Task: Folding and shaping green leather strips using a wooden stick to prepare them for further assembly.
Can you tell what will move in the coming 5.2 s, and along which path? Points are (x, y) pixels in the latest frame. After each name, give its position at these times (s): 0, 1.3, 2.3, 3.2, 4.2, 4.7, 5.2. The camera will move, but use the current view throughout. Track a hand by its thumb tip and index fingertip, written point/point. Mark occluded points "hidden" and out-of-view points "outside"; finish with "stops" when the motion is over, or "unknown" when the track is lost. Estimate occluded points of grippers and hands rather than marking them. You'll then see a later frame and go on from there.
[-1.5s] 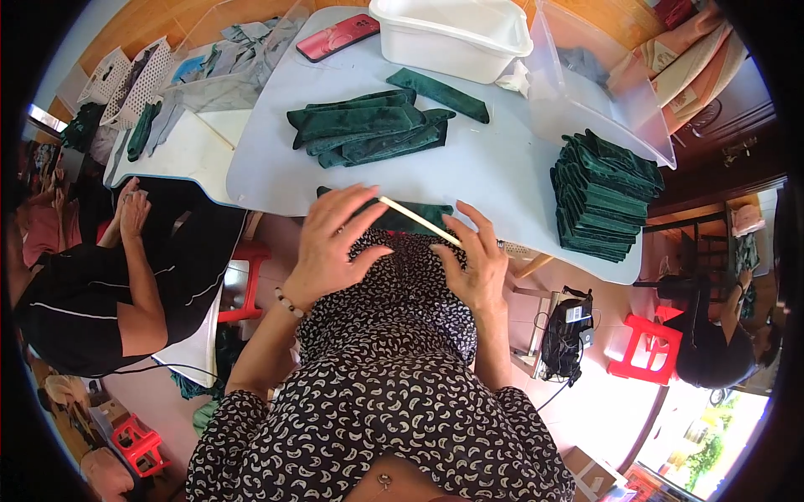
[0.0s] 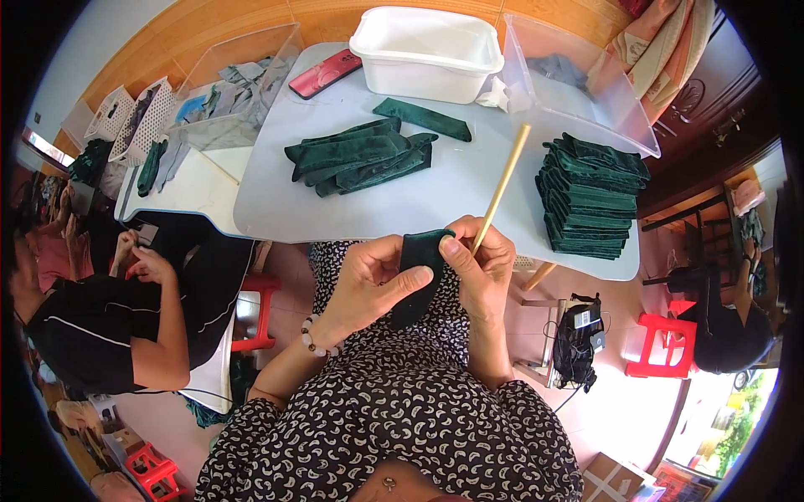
wooden stick: (500, 190) (518, 207) (485, 215) (386, 256) (408, 272) (421, 215) (416, 225)
dark green fabric strip: (420, 270) (380, 233) (381, 240) (358, 262) (321, 269) (360, 254) (366, 252)
left hand: (430, 270)/(429, 264) (302, 215)/(318, 188) (307, 229)/(324, 201) (329, 238)/(350, 221) (284, 209)/(300, 216) (301, 219)/(359, 201) (360, 253)/(365, 247)
right hand: (448, 238)/(452, 239) (447, 258)/(469, 220) (448, 258)/(456, 239) (369, 303)/(378, 264) (410, 300)/(404, 293) (388, 266)/(390, 274) (387, 273)/(397, 270)

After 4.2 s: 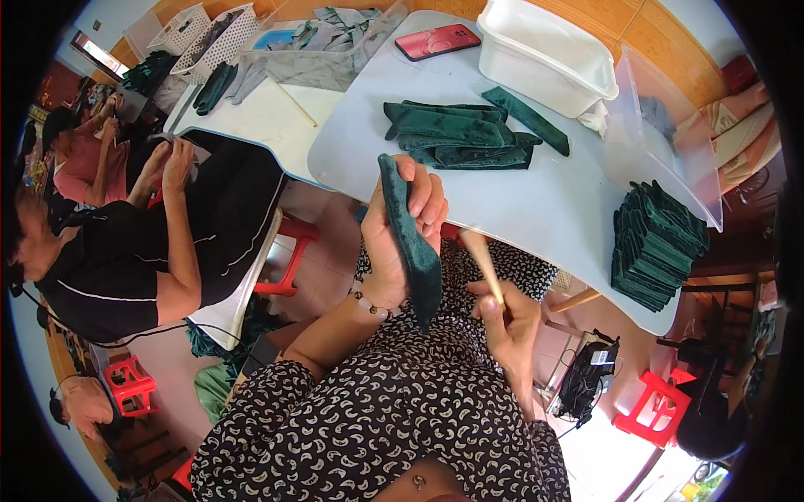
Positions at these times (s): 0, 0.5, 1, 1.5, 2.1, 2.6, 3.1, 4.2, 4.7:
wooden stick: (486, 269) (517, 215) (509, 224) (481, 236) (494, 218) (525, 197) (527, 198) (505, 227) (500, 227)
dark green fabric strip: (415, 245) (447, 237) (452, 236) (433, 238) (453, 245) (468, 247) (469, 252) (444, 245) (439, 241)
left hand: (389, 169)/(407, 182) (398, 183)/(458, 182) (448, 237)/(453, 231) (432, 228)/(447, 222) (455, 249)/(461, 229) (456, 251)/(463, 231) (455, 253)/(460, 228) (449, 251)/(458, 229) (444, 241)/(449, 205)
right hand: (482, 297)/(474, 288) (471, 257)/(469, 265) (467, 264)/(477, 264) (503, 269)/(491, 269) (466, 263)/(474, 253) (489, 243)/(486, 244) (493, 243)/(486, 251) (474, 268)/(479, 269) (475, 269)/(480, 266)

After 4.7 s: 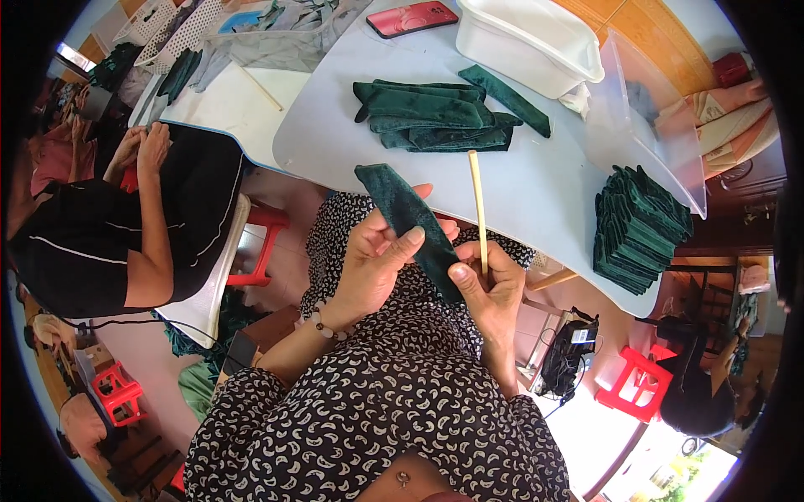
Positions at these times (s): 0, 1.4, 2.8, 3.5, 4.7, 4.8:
wooden stick: (481, 213) (491, 202) (485, 193) (502, 185) (454, 271) (449, 273)
dark green fabric strip: (416, 230) (426, 236) (431, 247) (436, 237) (427, 253) (422, 252)
left hand: (422, 230)/(426, 190) (410, 228)/(415, 193) (434, 257)/(431, 226) (432, 246)/(434, 234) (423, 260)/(416, 215) (404, 238)/(402, 193)
right hand: (455, 259)/(460, 254) (474, 249)/(455, 255) (457, 246)/(451, 251) (483, 238)/(469, 227) (464, 275)/(460, 282) (459, 279)/(456, 285)

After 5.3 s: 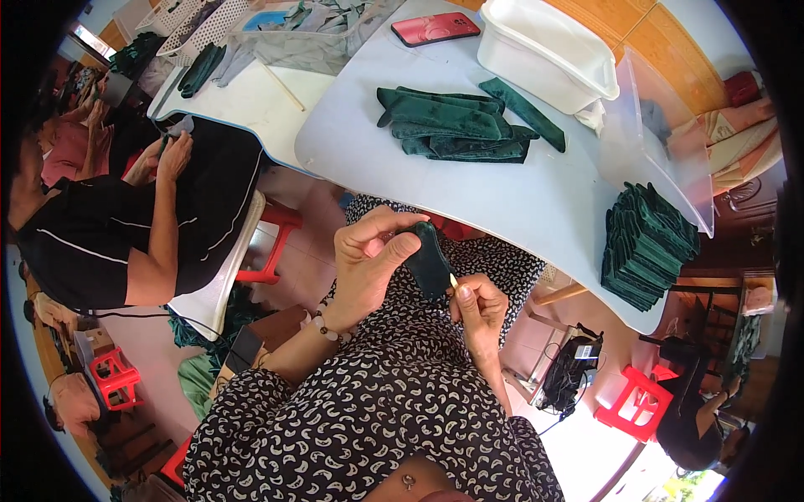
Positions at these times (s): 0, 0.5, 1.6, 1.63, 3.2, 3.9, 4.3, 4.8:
wooden stick: (452, 280) hidden (454, 294) (454, 293) (452, 287) (478, 206) (529, 206) (508, 201)
dark green fabric strip: (428, 261) (434, 277) (432, 282) (432, 281) (428, 268) (444, 265) (459, 256) (475, 253)
left hand: (417, 240)/(421, 220) (428, 251)/(436, 246) (424, 265)/(436, 251) (424, 264)/(435, 250) (420, 241)/(426, 227) (456, 279)/(446, 209) (452, 264)/(452, 216) (464, 260)/(469, 223)
right hand: (462, 285)/(452, 291) (460, 289)/(443, 294) (462, 292)/(447, 299) (461, 291)/(447, 299) (464, 286)/(451, 298) (461, 270)/(464, 245) (476, 256)/(482, 249) (467, 254)/(472, 241)

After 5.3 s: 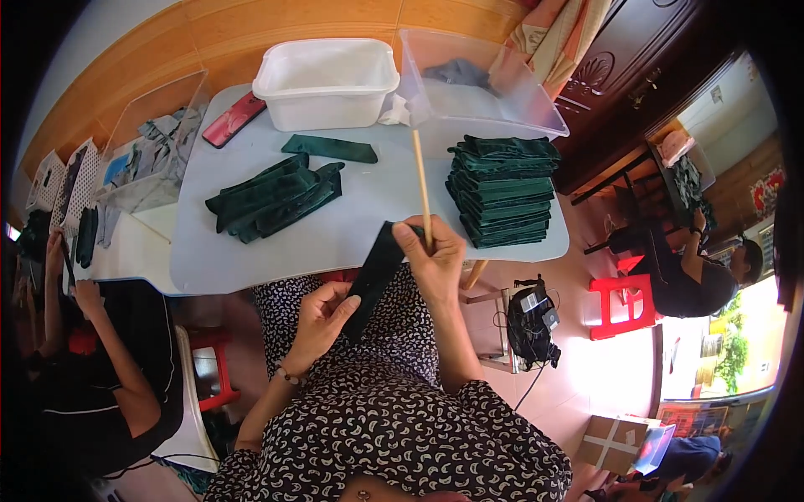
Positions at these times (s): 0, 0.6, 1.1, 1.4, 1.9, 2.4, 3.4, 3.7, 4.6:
wooden stick: (422, 188) (454, 201) (418, 194) (418, 192) (373, 133) (366, 183) (550, 169) (498, 192) (388, 175)
dark green fabric strip: (374, 277) (407, 220) (404, 213) (398, 215) (400, 215) (389, 217) (430, 229) (451, 248) (408, 181)
left hand: (359, 297)/(361, 293) (380, 229)/(375, 213) (391, 257)/(381, 219) (382, 257)/(373, 219) (313, 245)/(300, 211) (307, 246)/(292, 214) (416, 229)/(423, 214) (432, 241)/(455, 231) (379, 173)/(377, 162)
right hand: (396, 228)/(400, 230) (453, 228)/(465, 218) (433, 223)/(445, 210) (434, 219)/(444, 206) (390, 160)/(396, 161) (387, 212)/(398, 198) (495, 194)/(497, 189) (490, 226)/(462, 233) (421, 200)/(427, 179)

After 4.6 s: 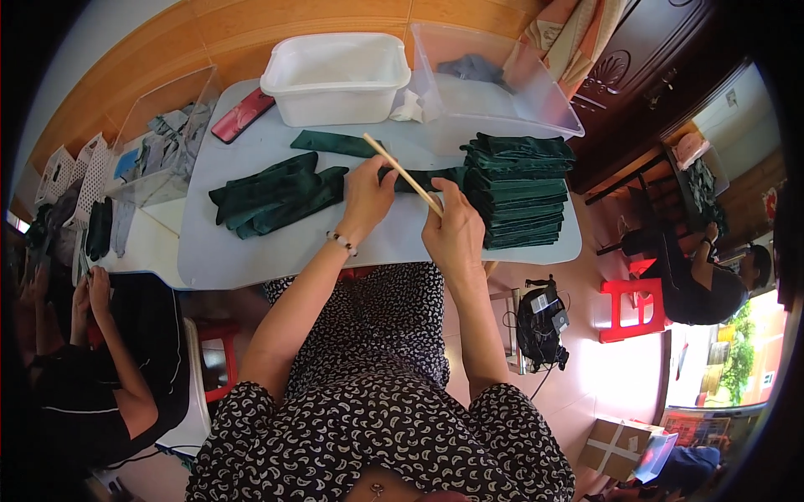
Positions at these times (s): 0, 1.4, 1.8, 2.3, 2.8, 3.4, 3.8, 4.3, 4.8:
wooden stick: (403, 174) (385, 152) (432, 135) (415, 212) (377, 256) (373, 243) (343, 230) (336, 264) (349, 282)
dark green fabric strip: (423, 181) (404, 163) stops
dark green fabric strip: (337, 144) (349, 137) (301, 147) (313, 251) (301, 279) (315, 263) (311, 262) (293, 257) (319, 264)
left hand: (395, 171)/(392, 160) (344, 142)/(344, 138) (290, 139)/(305, 137) (303, 247)/(318, 228) (287, 260)/(301, 257) (292, 269)/(309, 249) (321, 284)/(320, 259) (305, 279)/(288, 248) (326, 289)/(301, 252)
right hand: (436, 200)/(443, 180) (410, 179)/(414, 161) (427, 168)/(425, 164) (357, 263)/(356, 266) (352, 301)/(349, 303) (357, 290)/(366, 277) (334, 276)/(351, 266) (376, 283)/(372, 289) (370, 299)/(370, 298)

